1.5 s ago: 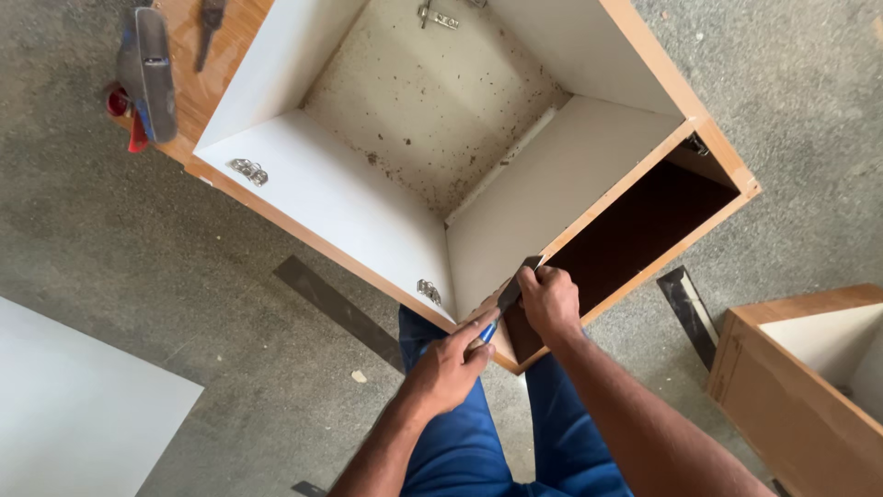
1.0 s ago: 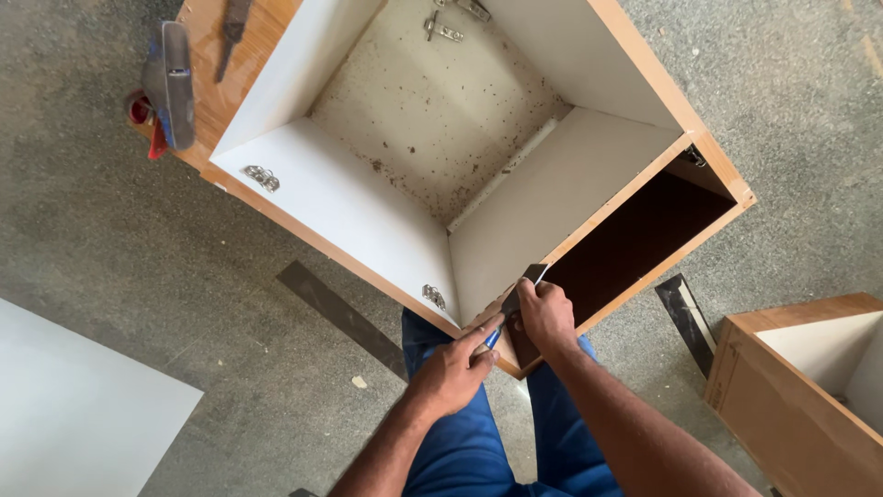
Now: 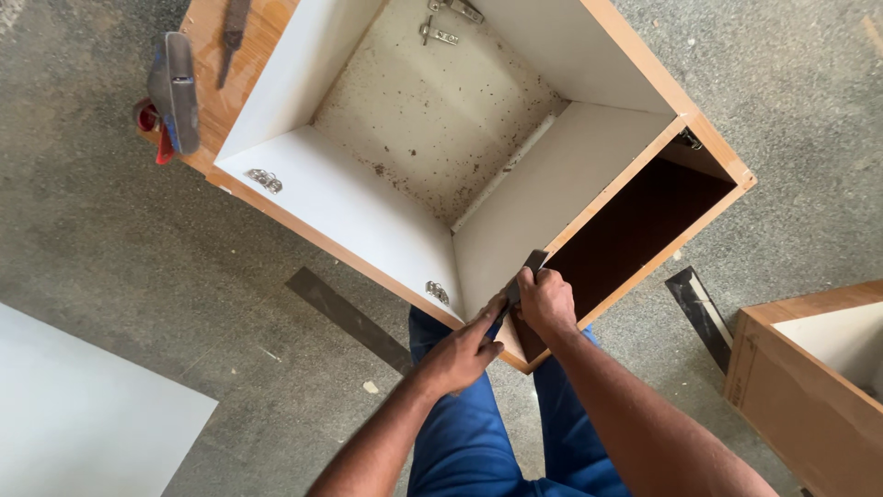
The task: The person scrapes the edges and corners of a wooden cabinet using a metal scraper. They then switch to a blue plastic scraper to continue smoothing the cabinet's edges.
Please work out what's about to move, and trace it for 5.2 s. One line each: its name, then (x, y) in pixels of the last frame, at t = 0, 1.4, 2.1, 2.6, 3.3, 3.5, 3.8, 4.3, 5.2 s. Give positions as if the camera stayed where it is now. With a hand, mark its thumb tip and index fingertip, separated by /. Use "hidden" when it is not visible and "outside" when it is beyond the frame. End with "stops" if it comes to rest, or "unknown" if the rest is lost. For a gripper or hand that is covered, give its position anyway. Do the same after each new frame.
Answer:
wide metal chisel with blue neck and wooden handle: (501, 316) (482, 323) (464, 327) (464, 317) (465, 327) (461, 331) (466, 323) (472, 323) (477, 321)
left hand: (505, 346)/(497, 292) (474, 351)/(470, 304) (467, 346)/(453, 317) (450, 342)/(457, 305) (452, 358)/(455, 320) (460, 347)/(463, 308) (461, 343)/(464, 306) (463, 348)/(462, 312) (470, 337)/(471, 302)
right hand: (518, 299)/(525, 278) (506, 284)/(508, 303) (488, 295)/(488, 319) (484, 292)/(482, 316) (481, 301)/(483, 324) (482, 294)/(483, 321) (487, 288)/(488, 314) (488, 294)/(491, 320) (492, 286)/(502, 307)

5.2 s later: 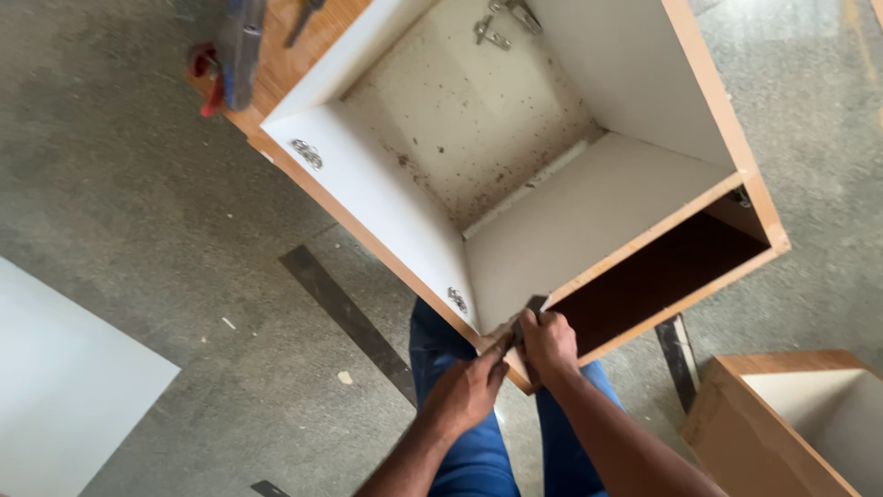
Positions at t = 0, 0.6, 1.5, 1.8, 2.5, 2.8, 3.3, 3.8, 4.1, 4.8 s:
wide metal chisel with blue neck and wooden handle: (509, 345) (515, 342) (518, 342) (527, 332) (536, 334) (532, 335) (553, 324) (539, 326) (522, 328) (528, 329)
left hand: (509, 363)/(512, 326) (509, 368)/(512, 333) (513, 363)/(513, 327) (526, 349)/(524, 313) (540, 341)/(540, 306) (539, 356)/(536, 321) (560, 339)/(556, 301) (541, 345)/(540, 308) (514, 350)/(516, 316) (523, 343)/(523, 312)
right hand: (526, 310)/(530, 332) (530, 310)/(533, 332) (536, 310)/(536, 331) (546, 296)/(546, 316) (552, 290)/(553, 311) (555, 291)/(555, 317) (566, 295)/(566, 320) (559, 290)/(558, 310) (541, 303)/(536, 319) (553, 296)/(547, 312)

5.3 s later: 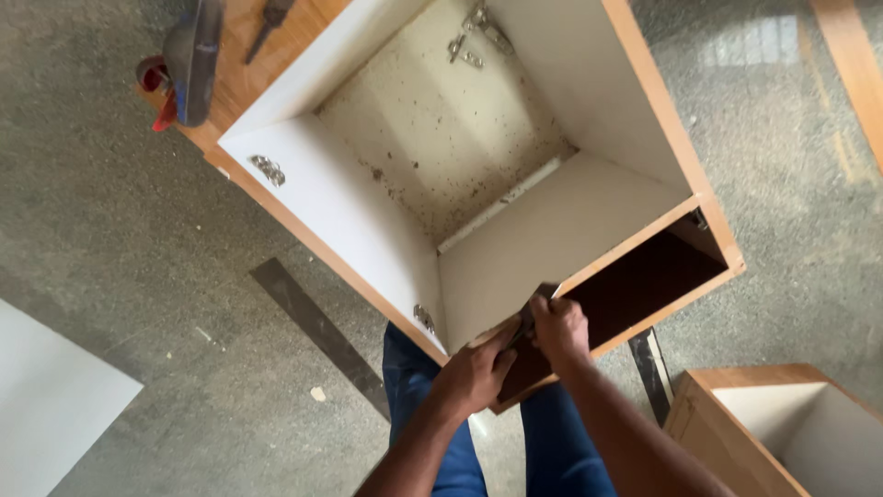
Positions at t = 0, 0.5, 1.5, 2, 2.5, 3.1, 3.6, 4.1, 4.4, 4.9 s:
wide metal chisel with blue neck and wooden handle: (515, 335) (515, 337) (545, 316) (552, 318) (568, 305) (571, 310) (591, 295) (586, 303) (541, 313) (580, 286)
left hand: (512, 354)/(514, 317) (521, 351)/(522, 314) (542, 341)/(539, 306) (565, 329)/(561, 295) (566, 322)/(564, 286) (582, 317)/(576, 280) (595, 301)/(587, 267) (593, 306)/(586, 275) (550, 322)/(551, 286) (570, 309)/(570, 275)
right hand: (534, 302)/(532, 323) (540, 298)/(537, 320) (562, 285)/(559, 306) (576, 272)/(574, 296) (583, 266)/(579, 290) (589, 262)/(585, 285) (603, 251)/(598, 274) (603, 259)/(601, 282) (568, 277)/(560, 298) (594, 256)/(587, 276)

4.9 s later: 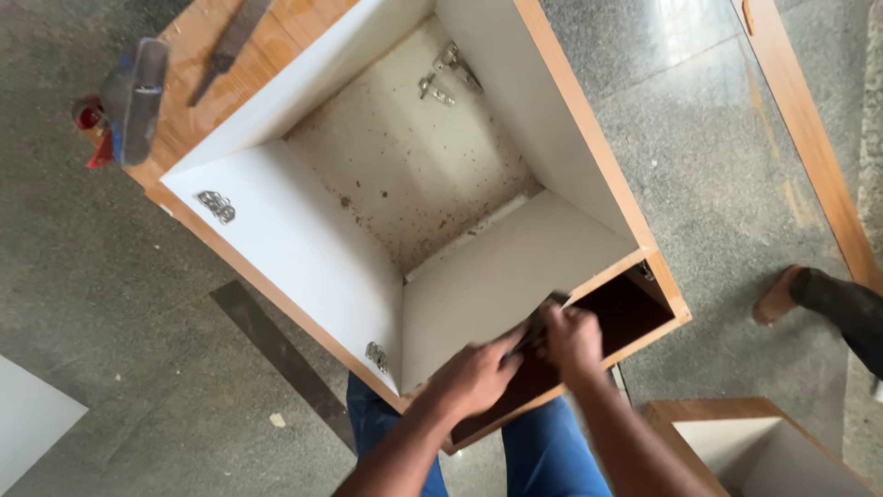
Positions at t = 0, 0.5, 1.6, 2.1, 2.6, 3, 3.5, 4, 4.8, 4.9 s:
wide metal chisel with blue neck and wooden handle: (523, 341) (546, 333) (557, 333) (575, 313) (585, 316) (577, 315) (597, 307) (589, 296) (488, 335) (477, 334)
left hand: (509, 368)/(512, 331) (546, 350)/(544, 315) (562, 344)/(559, 308) (569, 338)/(565, 305) (589, 325)/(589, 285) (600, 317)/(601, 269) (597, 334)/(592, 306) (577, 322)/(582, 299) (497, 338)/(482, 298) (485, 344)/(470, 304)
right hand: (540, 309)/(533, 328) (566, 297)/(560, 320) (581, 292)/(573, 306) (592, 281)/(582, 302) (609, 274)/(602, 295) (606, 271)/(597, 289) (618, 275)/(622, 275) (618, 263)/(617, 279) (618, 303)/(611, 270) (621, 316)/(612, 297)

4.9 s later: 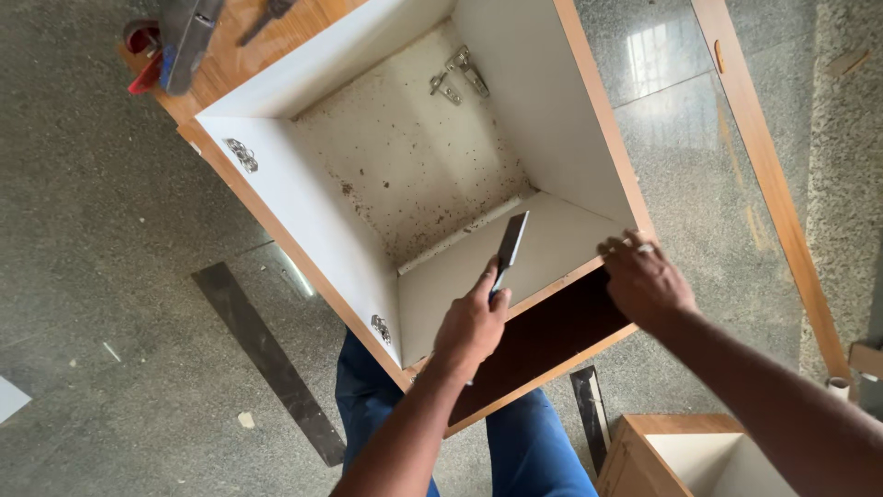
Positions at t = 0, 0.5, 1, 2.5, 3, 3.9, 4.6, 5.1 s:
wide metal chisel with blue neck and wooden handle: (497, 284) (448, 277) (543, 341) (553, 286) (518, 308) (519, 311) (523, 314) (525, 332)
left hand: (505, 292)/(489, 258) (444, 278)/(458, 294) (507, 320)/(522, 333) (522, 297)/(546, 309) (479, 318)/(500, 333) (480, 324)/(492, 341) (470, 326)/(492, 358) (474, 327)/(494, 341)
right hand: (625, 282)/(616, 266) (511, 337)/(512, 303) (570, 366)/(562, 335) (570, 284)/(584, 277) (535, 307)/(544, 298) (532, 318)/(541, 307) (534, 321)/(545, 308) (545, 341)/(518, 321)

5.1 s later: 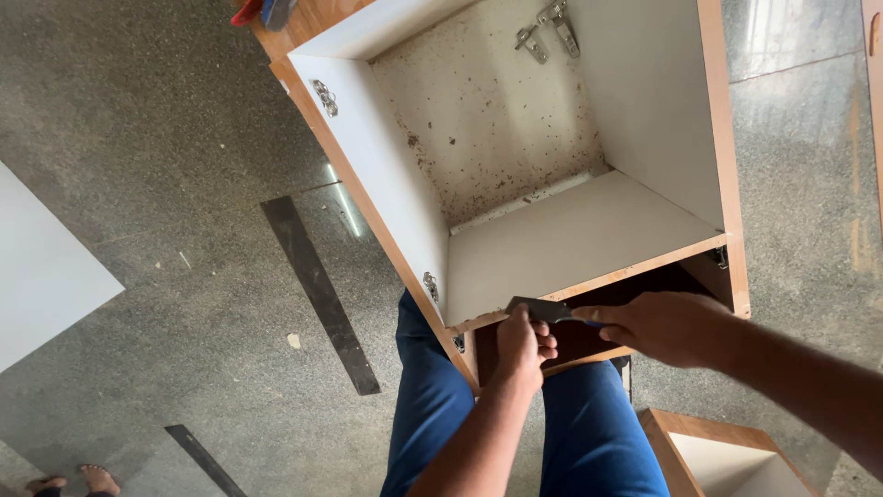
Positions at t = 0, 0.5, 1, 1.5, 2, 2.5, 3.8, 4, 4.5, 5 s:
wide metal chisel with blue neck and wooden handle: (579, 319) (578, 321) (566, 326) (560, 334) (562, 316) (571, 316) (565, 294) (560, 295) (566, 314) (536, 319)
left hand: (525, 303)/(543, 321) (524, 313)/(532, 329) (511, 309)/(525, 329) (507, 308)/(526, 325) (510, 304)/(527, 328) (517, 305)/(532, 328) (522, 299)/(537, 314) (517, 304)/(531, 317) (514, 311)/(527, 330) (498, 313)/(512, 329)
right hand: (602, 335)/(576, 308) (599, 340)/(574, 314) (579, 345)/(560, 315) (576, 351)/(556, 322) (580, 341)/(561, 314) (594, 338)/(574, 311) (578, 298)/(609, 298) (566, 298)/(595, 297) (576, 332)/(561, 301) (561, 334)/(543, 307)

